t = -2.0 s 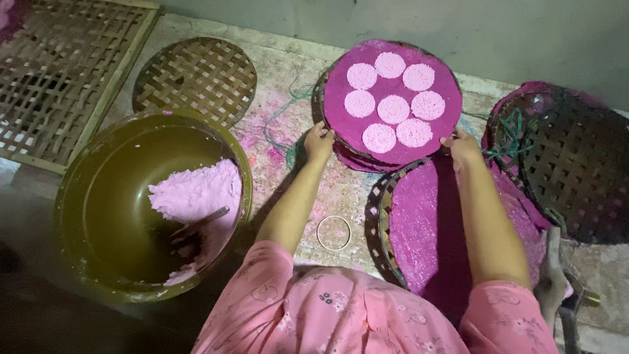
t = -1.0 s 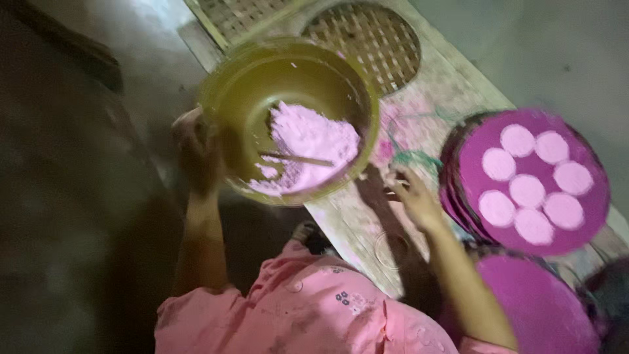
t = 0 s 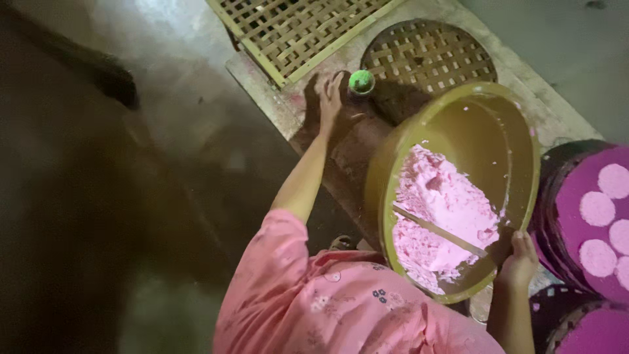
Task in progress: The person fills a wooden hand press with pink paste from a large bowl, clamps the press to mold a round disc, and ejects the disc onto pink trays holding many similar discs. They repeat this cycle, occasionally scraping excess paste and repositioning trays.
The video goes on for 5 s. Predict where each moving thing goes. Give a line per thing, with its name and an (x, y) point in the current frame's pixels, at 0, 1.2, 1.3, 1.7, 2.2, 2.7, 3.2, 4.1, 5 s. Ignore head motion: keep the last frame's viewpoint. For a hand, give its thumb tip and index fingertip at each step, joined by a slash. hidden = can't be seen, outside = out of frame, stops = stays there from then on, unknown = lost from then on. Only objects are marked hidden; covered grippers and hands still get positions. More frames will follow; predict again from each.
large olive-green bowl: (455, 192) (405, 199) stops
thin white ring mold: (486, 305) (486, 305) (486, 305) (486, 305) (486, 305) (486, 305) (483, 314) (477, 330) hidden
small green cup: (362, 83) outside outside (598, 256) outside outside outside hidden hidden
small bright pink cup: hidden outside outside (485, 264) (480, 265) (487, 274) (484, 279) stops
left hand: (358, 89)/(339, 63) outside outside/(610, 351) (490, 282)/(503, 255) (489, 289)/(500, 253) (499, 302)/(508, 261) outside/(531, 326) (461, 299)/(465, 294) (624, 341)/outside
right hand: (519, 226)/(513, 219) outside outside (571, 263)/(605, 247) outside outside outside outside outside

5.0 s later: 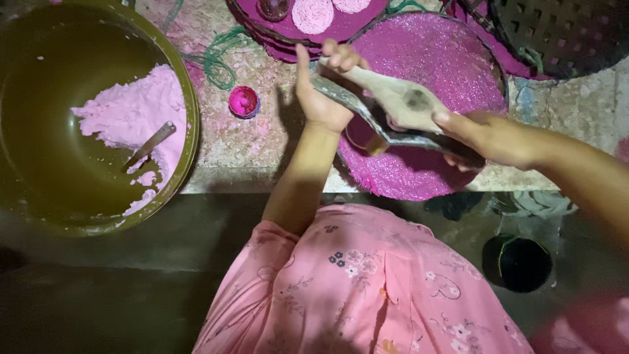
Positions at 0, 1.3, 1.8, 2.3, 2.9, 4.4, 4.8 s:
wooden hand press: (403, 110) (384, 92) (375, 94) (568, 88) (586, 119) (387, 124) (203, 159)
thin white ring mold: hidden (366, 127) (366, 127) (371, 127) (368, 126) hidden (409, 137)
left hand: (292, 42)/(324, 54) (288, 39)/(315, 56) (276, 32)/(310, 45) (391, 129)/(371, 101) (372, 112)/(368, 110) (400, 136)/(390, 95) (225, 139)/(197, 133)
right hand: (438, 114)/(452, 159) (412, 105)/(427, 111) (405, 111)/(409, 121) (552, 161)/(511, 141) (568, 179)/(525, 158) (442, 130)/(416, 133) (384, 108)/(378, 100)

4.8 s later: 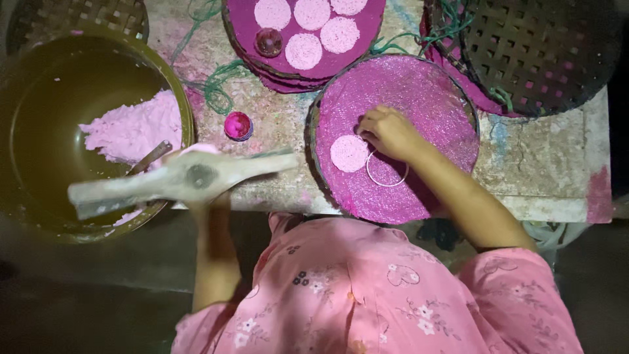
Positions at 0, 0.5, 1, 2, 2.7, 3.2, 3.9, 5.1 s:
flat paste spatula: (149, 159) (149, 159) (149, 159) (149, 159) (149, 159) (149, 159) (100, 68) (73, 105)
wooden hand press: (195, 179) (193, 184) (190, 191) (17, 163) (52, 185) (57, 134) (32, 144) outside
thin white ring mold: (387, 166) (386, 167) (380, 146) stops
left hand: (217, 161)/(191, 155) (215, 169)/(193, 165) (209, 177)/(191, 174) (28, 161)/outside (39, 197)/(51, 165) (80, 166)/(88, 158) (63, 181)/(64, 175) (18, 125)/(12, 117)
right hand: (365, 139)/(360, 131) (377, 141)/(375, 137) (413, 128)/(413, 124) (85, 176)/(85, 140) (143, 172)/(148, 159) (148, 119)/(142, 102) (130, 60)/(123, 66) (113, 110)/(92, 97)

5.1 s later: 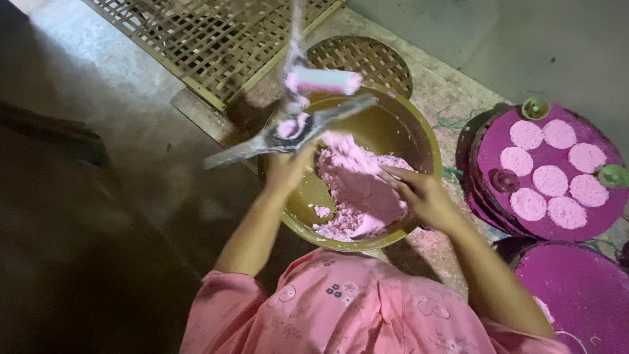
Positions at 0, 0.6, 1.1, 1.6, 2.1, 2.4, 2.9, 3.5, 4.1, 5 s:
flat paste spatula: (371, 165) (363, 175) (362, 176) (357, 185) (358, 200) (359, 223) (368, 180) (345, 175) (333, 188) (338, 217)
wooden hand press: (295, 123) (315, 161) (293, 138) (284, 141) (288, 147) (293, 144) (328, 169) (321, 170) (306, 143) (451, 230)
left hand: (313, 144)/(307, 134) (319, 173)/(320, 157) (311, 147)/(302, 131) (296, 151)/(289, 141) (305, 148)/(275, 121) (311, 148)/(280, 121) (320, 175)/(315, 142) (318, 183)/(321, 153) (320, 164)/(294, 115) (403, 261)/(419, 244)
right hand: (391, 184)/(381, 165) (398, 197)/(375, 171) (389, 202)/(366, 172) (391, 230)/(375, 185) (384, 216)/(368, 195) (375, 224)/(378, 220) (395, 188)/(381, 183) (380, 189)/(373, 178) (350, 210)/(340, 182) (534, 224)/(489, 172)

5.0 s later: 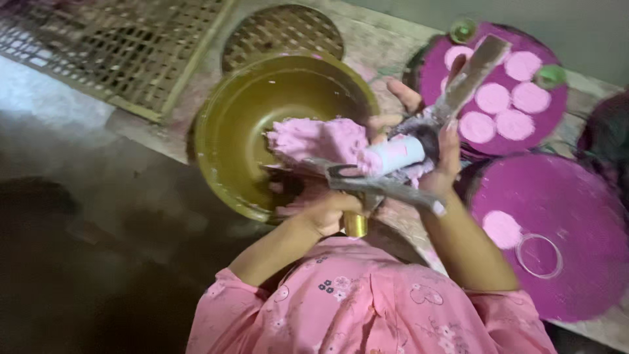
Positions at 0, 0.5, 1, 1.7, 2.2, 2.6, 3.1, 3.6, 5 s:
wooden hand press: (393, 162) (521, 250) outside outside outside outside (570, 259) (535, 225) (547, 219)
thin white ring mold: (539, 256) (539, 256) (539, 256) (539, 256) (539, 256) (498, 235) (515, 233) stops
round pink-lined woven tray: (545, 236) (545, 236) (545, 236) (539, 249) (546, 246) (555, 248) stops
left hand: (362, 207)/(375, 187) (497, 256)/(503, 232) (546, 251)/(537, 222) (477, 184)/(475, 164) (452, 238)/(474, 228) (480, 253)/(496, 235) (524, 184)/(553, 172) (475, 152)/(486, 154) (503, 145)/(515, 154)
right hand: (454, 129)/(409, 94) (578, 284)/outside outside/(610, 335) outside outside outside/(604, 298) (619, 295)/(558, 310) (566, 253)/(545, 292) (566, 252)/(558, 276)

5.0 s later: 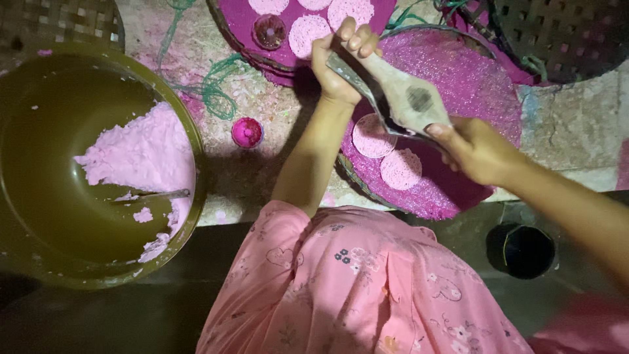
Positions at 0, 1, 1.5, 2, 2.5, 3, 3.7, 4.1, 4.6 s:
wooden hand press: (405, 100) (564, 164) (558, 167) (555, 162) (556, 168) (542, 162) (408, 121) (374, 111) (386, 96)
thin white ring mold: (374, 136) (376, 134) (374, 133) (374, 132) (383, 86) (366, 113) (368, 124) (370, 132) (370, 132)
left hand: (329, 33)/(345, 37) (395, 123)/(392, 120) (379, 123)/(384, 108) (373, 157)/(376, 103) (332, 111)/(336, 73) (353, 138)/(359, 130) (298, 50)/(346, 52) (276, 60)/(302, 77) (291, 36)/(315, 55)
right hand: (434, 128)/(439, 150) (563, 229)/(534, 172) (556, 229)/(521, 176) (553, 224)/(518, 176) (549, 232)/(517, 189) (542, 223)/(506, 181) (446, 130)/(437, 161) (406, 125)/(420, 148) (410, 113)/(421, 110)

